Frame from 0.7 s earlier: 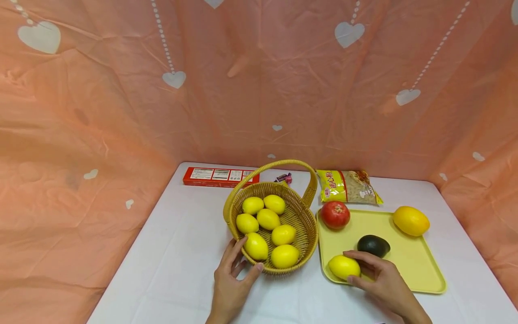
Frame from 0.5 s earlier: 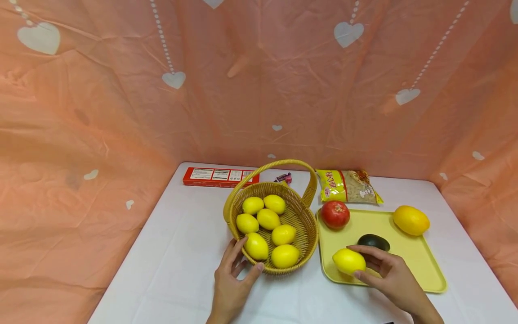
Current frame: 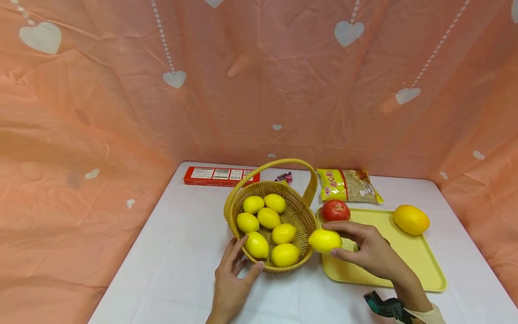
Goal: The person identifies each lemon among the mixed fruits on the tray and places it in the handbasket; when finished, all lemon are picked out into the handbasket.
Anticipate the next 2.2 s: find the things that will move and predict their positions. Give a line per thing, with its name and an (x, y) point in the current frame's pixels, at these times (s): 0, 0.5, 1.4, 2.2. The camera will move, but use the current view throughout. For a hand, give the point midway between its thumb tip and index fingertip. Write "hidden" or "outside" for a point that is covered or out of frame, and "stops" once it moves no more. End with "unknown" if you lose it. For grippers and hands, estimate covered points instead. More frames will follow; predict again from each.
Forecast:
yellow lemon: (325, 240) (304, 237) (298, 235) (297, 236)
left hand: (252, 247) (253, 247) (253, 247) (201, 206)
right hand: (324, 239) (297, 237) (289, 238) (355, 204)

